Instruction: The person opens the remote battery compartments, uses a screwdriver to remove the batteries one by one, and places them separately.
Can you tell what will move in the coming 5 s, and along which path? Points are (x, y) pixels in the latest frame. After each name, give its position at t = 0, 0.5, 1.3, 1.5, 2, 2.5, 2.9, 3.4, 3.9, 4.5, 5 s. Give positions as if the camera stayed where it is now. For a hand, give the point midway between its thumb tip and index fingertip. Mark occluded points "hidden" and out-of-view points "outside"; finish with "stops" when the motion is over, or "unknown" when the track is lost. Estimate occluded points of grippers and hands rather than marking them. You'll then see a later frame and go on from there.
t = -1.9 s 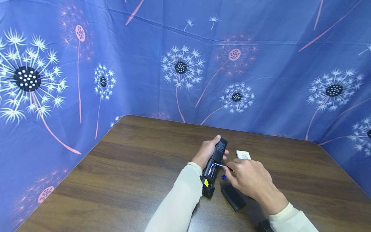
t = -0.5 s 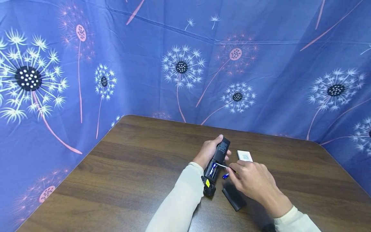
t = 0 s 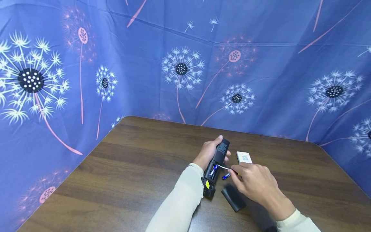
yellow-handled screwdriver: (235, 172) (236, 172) (238, 174) (238, 174) (238, 175) (241, 177) (243, 180) (244, 180) (245, 177) (249, 169) (267, 167)
blue battery: (213, 171) (214, 171) (215, 171) (214, 171) (215, 172) (217, 172) (219, 176) (218, 186) stops
black battery cover: (234, 198) (234, 198) (234, 198) (234, 198) (234, 198) (234, 198) (234, 198) (239, 204) stops
left hand: (228, 142) (226, 139) (223, 139) (223, 139) (221, 138) stops
right hand: (236, 174) (236, 173) (237, 175) (236, 176) (238, 177) (241, 179) (242, 181) (243, 182) (243, 180) (251, 173) (262, 163)

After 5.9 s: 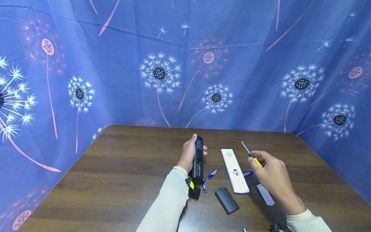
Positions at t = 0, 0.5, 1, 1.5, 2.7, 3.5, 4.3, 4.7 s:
yellow-handled screwdriver: (256, 160) (257, 159) (263, 166) (271, 161) (273, 176) (273, 182) (283, 191) (283, 191)
right hand: (255, 157) (259, 156) (265, 157) (272, 161) (277, 176) (275, 176) (267, 168) (249, 168)

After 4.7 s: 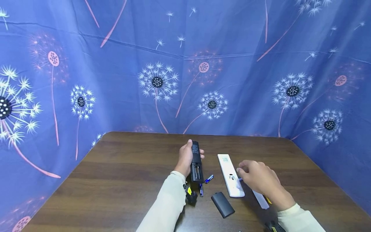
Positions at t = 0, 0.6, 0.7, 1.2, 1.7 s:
black remote control: (197, 164) (190, 167) (191, 169) (191, 177) (191, 180)
left hand: (195, 143) (192, 147) (192, 149) (193, 155) (193, 158)
right hand: (243, 171) (224, 174) (223, 175) stops

